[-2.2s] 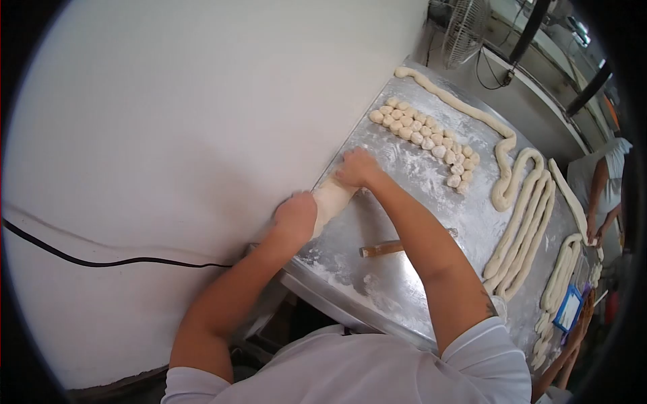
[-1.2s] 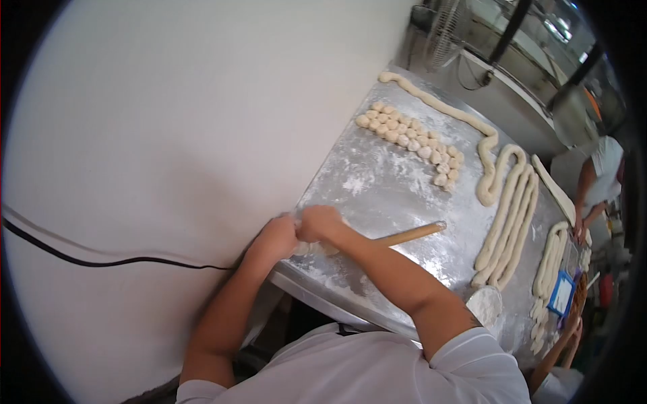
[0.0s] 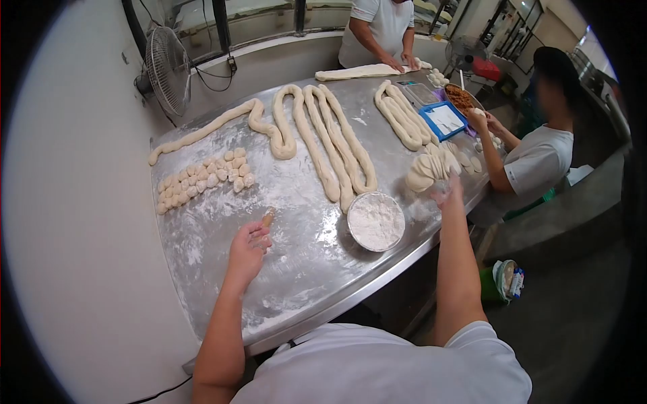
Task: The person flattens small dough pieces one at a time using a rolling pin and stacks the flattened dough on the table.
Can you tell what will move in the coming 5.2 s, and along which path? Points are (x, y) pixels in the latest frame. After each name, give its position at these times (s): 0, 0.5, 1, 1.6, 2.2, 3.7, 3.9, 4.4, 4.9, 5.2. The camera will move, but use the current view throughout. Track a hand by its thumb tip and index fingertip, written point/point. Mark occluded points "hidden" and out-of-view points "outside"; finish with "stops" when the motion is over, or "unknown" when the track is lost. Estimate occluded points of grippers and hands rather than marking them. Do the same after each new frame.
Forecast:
wooden rolling pin: (260, 230) (252, 242) (252, 252) (252, 251) (252, 251) (267, 257) (247, 251) (265, 256) (260, 255) (254, 252)
small dough piece: (239, 185) (239, 185) (239, 185) (194, 222) (202, 245) (237, 269) (234, 267) (237, 264) (235, 259) (237, 266)
left hand: (266, 239)/(263, 226) (227, 228)/(221, 217) (228, 220)/(225, 217) (197, 231)/(192, 219) (201, 238)/(198, 244) (233, 266)/(234, 273) (232, 265)/(228, 274) (237, 268)/(234, 272) (229, 256)/(227, 260) (236, 263)/(228, 266)
right hand: (447, 166)/(439, 170) (252, 258)/(250, 236) (254, 265)/(243, 248) (254, 264)/(243, 246) (254, 264)/(243, 247) (272, 260)/(260, 243) (228, 247)/(221, 227) (267, 256)/(256, 241) (257, 254)/(247, 235) (241, 249)/(233, 229)

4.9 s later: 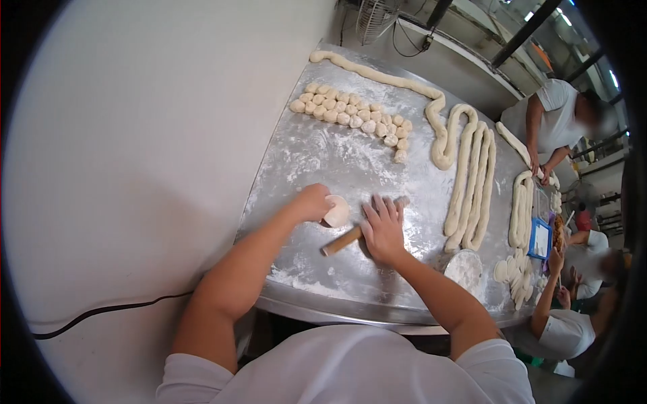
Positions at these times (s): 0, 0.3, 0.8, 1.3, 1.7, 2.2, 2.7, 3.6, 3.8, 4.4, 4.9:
wooden rolling pin: (365, 228) (362, 222) (367, 233) (361, 222) (349, 200) (355, 214) (364, 230) (341, 198) (360, 229) (362, 238) (345, 200)
small dough piece: (336, 211) (333, 218) (330, 215) (331, 213) (324, 216) (323, 217) (325, 219) (325, 214) stops
left hand: (335, 205)/(326, 204) (336, 216)/(322, 211) (325, 209)/(320, 210) (330, 204)/(324, 202) (328, 204)/(318, 199) (331, 213)/(319, 208) (325, 214)/(315, 212) (326, 197)/(316, 196) (329, 197)/(327, 195) (330, 211)/(328, 209) (322, 205)/(316, 201)
right hand: (363, 226)/(368, 202) (354, 210)/(361, 186) (370, 236)/(373, 213) (356, 216)/(363, 191) (332, 173)/(345, 148) (342, 196)/(352, 170) (361, 228)/(367, 203) (321, 160)/(336, 135) (359, 228)/(363, 206) (364, 241)/(368, 218) (330, 164)/(344, 140)

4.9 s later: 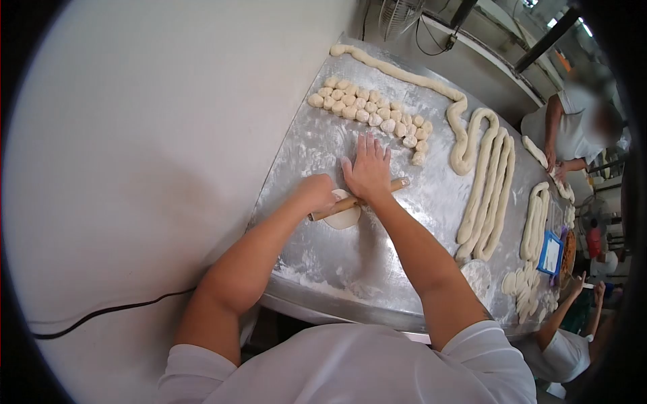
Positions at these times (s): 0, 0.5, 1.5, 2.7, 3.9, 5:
wooden rolling pin: (359, 200) (374, 239) (377, 236) (374, 233) (379, 233) (368, 197)
small dough piece: (342, 210) (318, 183) (304, 173) stops
small dough piece: (419, 159) (419, 159) (365, 161) (352, 229) (352, 207) (342, 209)
left hand: (335, 203)/(330, 198) (319, 180)/(313, 171) (358, 172)/(364, 160) (355, 226)/(345, 221) (353, 202)/(343, 204) (346, 194)/(335, 195)
right hand: (347, 162)/(362, 139) (375, 245)/(382, 222) (376, 242)/(383, 220) (373, 228)/(385, 203) (381, 230)/(387, 209) (355, 162)/(369, 138)

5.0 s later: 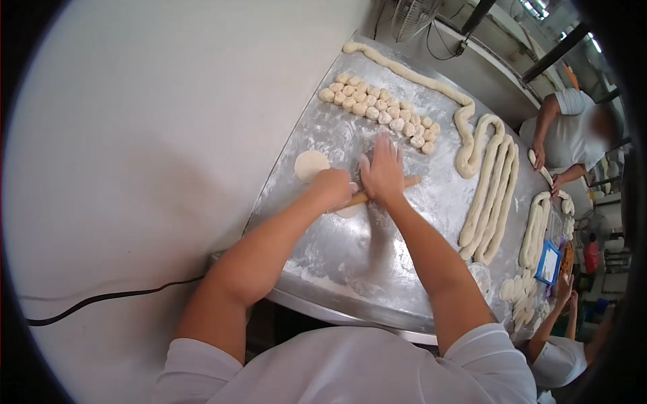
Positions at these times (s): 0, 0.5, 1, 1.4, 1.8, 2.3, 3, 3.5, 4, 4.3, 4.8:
wooden rolling pin: (374, 194) (374, 196) (375, 207) (377, 217) (379, 217) (385, 235) (383, 235) (370, 205) (366, 196) (379, 232) (382, 229)
small dough piece: (348, 204) (349, 202) (349, 199) (357, 196) (351, 210) (347, 204) (351, 202) (345, 200) (344, 203) (315, 183) (312, 175)
left hand: (352, 189)/(341, 190) (351, 195)/(338, 193) (348, 197)/(338, 193) (360, 194)/(356, 190) (361, 207)/(349, 203) (352, 197)/(342, 192) (351, 199)/(343, 195) (355, 190)/(343, 187) (347, 196)/(334, 192) (316, 176)/(307, 171) (400, 135)/(403, 126)
right hand: (363, 157)/(379, 135) (363, 164)/(380, 140) (369, 188)/(382, 163) (379, 209)/(387, 187) (372, 193)/(382, 168) (387, 240)/(392, 219) (384, 238)/(392, 216) (367, 173)/(382, 156) (356, 158)/(373, 139) (381, 235)/(393, 212) (381, 234)/(393, 211)

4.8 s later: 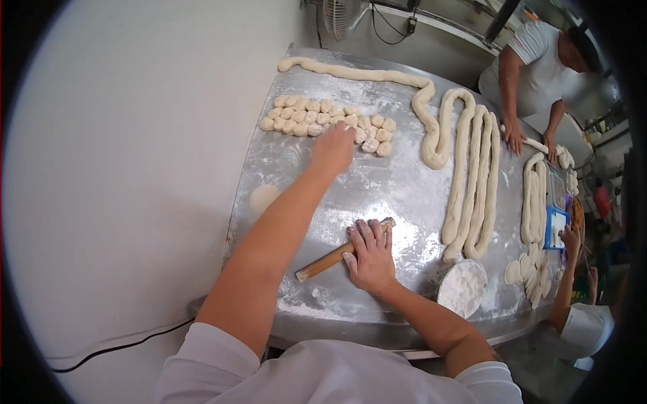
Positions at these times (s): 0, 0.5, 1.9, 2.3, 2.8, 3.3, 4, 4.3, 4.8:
wooden rolling pin: (346, 249) (346, 250) (343, 233) (341, 217) (358, 250) (360, 253) (360, 251) (342, 211) (363, 251)
small dough piece: (347, 130) (320, 209) (321, 223) (321, 221) (331, 232) (329, 230) (325, 230) (324, 230) (329, 235)
left hand: (347, 145)/(350, 135) (321, 216)/(322, 205) (322, 217)/(318, 218) (319, 221)/(309, 221) (327, 237)/(316, 233) (330, 232)/(322, 234) (322, 222)/(318, 218) (322, 219)/(314, 218) (324, 238)/(317, 233)
right hand: (346, 255)/(353, 229) (345, 255)/(353, 229) (332, 207)/(340, 182) (321, 186)/(335, 159) (359, 246)/(363, 222) (366, 253)/(367, 230) (365, 250)/(367, 226) (322, 173)/(335, 147) (364, 246)/(369, 222)

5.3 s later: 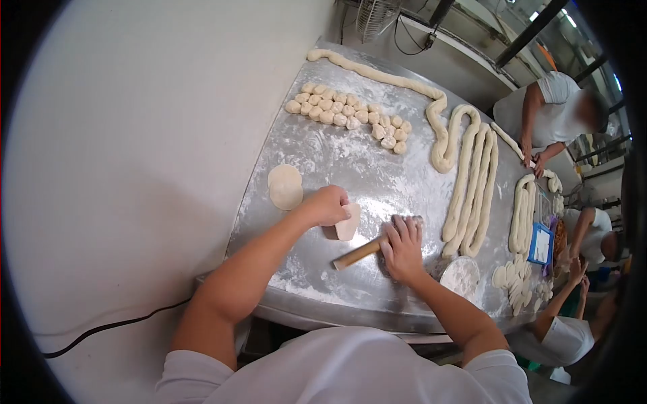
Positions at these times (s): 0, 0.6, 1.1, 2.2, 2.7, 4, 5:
wooden rolling pin: (378, 243) (368, 233) (354, 211) (372, 240) (373, 239) (373, 239) (370, 245)
small dough piece: (347, 220) (340, 223) (332, 218) (284, 186) stops
small dough piece: (353, 122) (353, 122) (353, 122) (353, 122) (352, 119) (368, 173) (337, 221)
left hand: (349, 217)/(343, 208) (344, 214)/(335, 211) (333, 212)/(322, 206) (282, 174)/(279, 159) (350, 129)/(357, 122) (377, 163)/(366, 158) (342, 211)/(331, 219)
right hand: (383, 244)/(390, 223) (366, 216)/(375, 195) (343, 169)/(358, 152) (368, 235)/(377, 216) (368, 234)/(378, 215) (368, 233)/(377, 215) (369, 245)/(373, 223)

